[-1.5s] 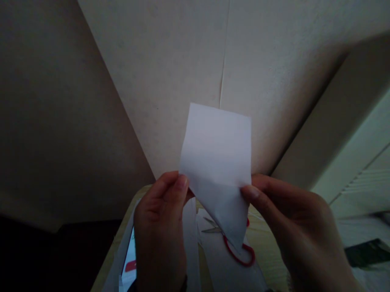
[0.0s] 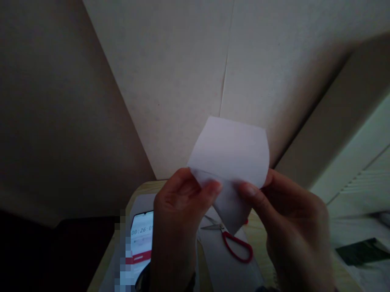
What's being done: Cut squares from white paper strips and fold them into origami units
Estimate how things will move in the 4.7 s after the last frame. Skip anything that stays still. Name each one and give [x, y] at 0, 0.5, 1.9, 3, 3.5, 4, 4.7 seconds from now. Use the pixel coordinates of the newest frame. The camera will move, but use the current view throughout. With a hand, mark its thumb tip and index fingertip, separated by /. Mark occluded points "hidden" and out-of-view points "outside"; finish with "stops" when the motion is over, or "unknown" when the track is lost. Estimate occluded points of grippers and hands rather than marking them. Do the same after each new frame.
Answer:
creased white paper piece: [231, 166] [228, 161] [246, 155] [259, 150] [266, 144] [307, 252] [237, 220]
left hand: [220, 174]/[213, 175] [202, 168]/[192, 175] [230, 185]/[228, 194] [240, 202]/[241, 202] [242, 201]/[245, 202] [221, 169]/[217, 169] [213, 183]/[204, 167]
right hand: [234, 177]/[241, 201] [228, 181]/[235, 206] [250, 174]/[251, 189] [262, 164]/[260, 178] [272, 161]/[273, 174] [272, 207]/[252, 211] [240, 189]/[234, 190]

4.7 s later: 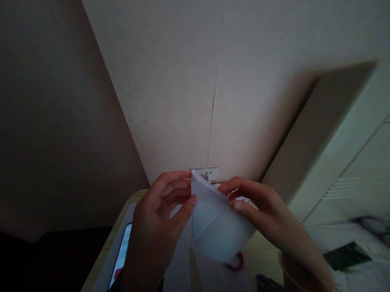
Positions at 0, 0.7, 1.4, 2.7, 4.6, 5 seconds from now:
creased white paper piece: [218, 223] [212, 241] [210, 240] [202, 228] [203, 177] [207, 181]
left hand: [199, 191]/[192, 177] [197, 189]/[196, 193] [186, 178]/[191, 182] [198, 187]/[193, 180] unknown
right hand: [222, 195]/[218, 197] [208, 208]/[217, 222] [205, 208]/[216, 222] [205, 206]/[213, 216] [218, 194]/[221, 204] [215, 194]/[223, 210]

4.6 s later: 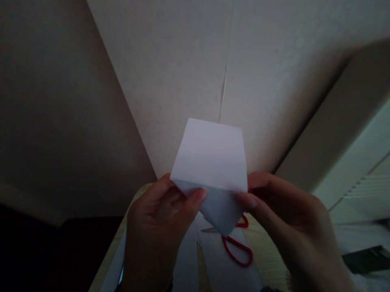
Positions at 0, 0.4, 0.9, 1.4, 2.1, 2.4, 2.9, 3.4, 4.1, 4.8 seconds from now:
creased white paper piece: [213, 172] [218, 177] [218, 175] [220, 170] [225, 215] [230, 233] [218, 221] [215, 226] [205, 237] [215, 230]
right hand: [230, 191]/[233, 202] [227, 191]/[235, 209] [228, 194]/[234, 211] [232, 186]/[236, 195] [252, 184]/[237, 191] [227, 188]/[231, 203] [221, 197]/[228, 210] [217, 203]/[226, 219] [212, 218]/[226, 237] [218, 203]/[226, 220]

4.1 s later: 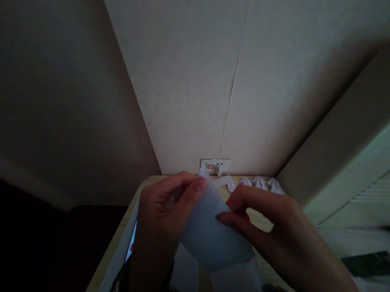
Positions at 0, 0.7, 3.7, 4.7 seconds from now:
creased white paper piece: [212, 227] [222, 221] [226, 238] [222, 237]
left hand: [205, 179]/[210, 198] [225, 187]/[217, 181] [222, 199]/[228, 186] [220, 201]/[226, 187]
right hand: [218, 211]/[232, 229] [225, 196]/[232, 213] [238, 268]/[240, 258] unknown

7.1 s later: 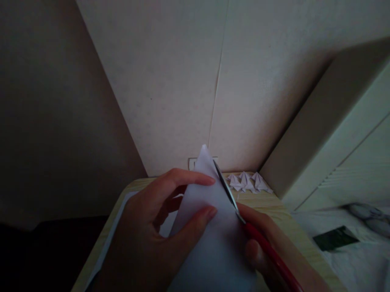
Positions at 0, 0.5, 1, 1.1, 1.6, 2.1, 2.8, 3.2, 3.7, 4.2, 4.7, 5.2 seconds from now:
creased white paper piece: [212, 237] [213, 238] [215, 240] [215, 240] [215, 241] [218, 253] [217, 254] [194, 241] [179, 229] [191, 213] [187, 186] [177, 182]
red-handled scissors: [247, 225] [246, 226] [245, 222] [245, 222] [244, 223] [247, 223] [246, 222] [230, 210] [222, 218] [224, 224] stops
left hand: [209, 201]/[213, 186] [209, 203]/[216, 188] [211, 210]/[216, 193] [212, 208]/[215, 193] [211, 213]/[218, 197] [213, 228]/[224, 207] [213, 225]/[225, 207] [197, 201]/[199, 190] [181, 184]/[183, 173] [174, 180]/[184, 166] [178, 184]/[166, 155] [184, 176]/[180, 152]
right hand: [236, 244]/[226, 250] [232, 243]/[231, 252] [226, 229]/[226, 247] [232, 238]/[225, 248] [226, 238]/[218, 242] [226, 235]/[217, 206] [235, 240]/[216, 239] [214, 204]/[227, 220] [222, 219]/[220, 216] [200, 180]/[202, 195] [206, 177]/[202, 186] [179, 202]/[175, 198]

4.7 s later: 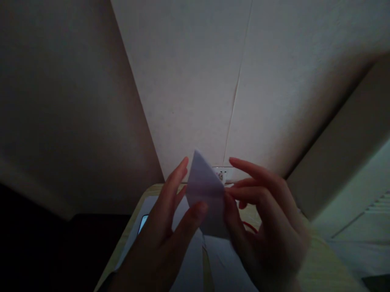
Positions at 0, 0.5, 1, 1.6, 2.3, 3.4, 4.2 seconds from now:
creased white paper piece: [207, 199] [197, 194] [196, 193] [208, 215] [221, 212] [220, 234] [232, 217]
left hand: [200, 197]/[186, 165] [205, 189]/[200, 164] [209, 202]/[190, 154] [208, 194]/[215, 179] [226, 208]/[223, 186] [217, 192]/[222, 197] [218, 219]/[210, 169]
right hand: [226, 191]/[222, 201] [199, 214]/[196, 210] [206, 206]/[199, 188] [227, 201]/[214, 191] [238, 180]/[241, 186] [235, 194]/[236, 191] [245, 179]/[248, 172]

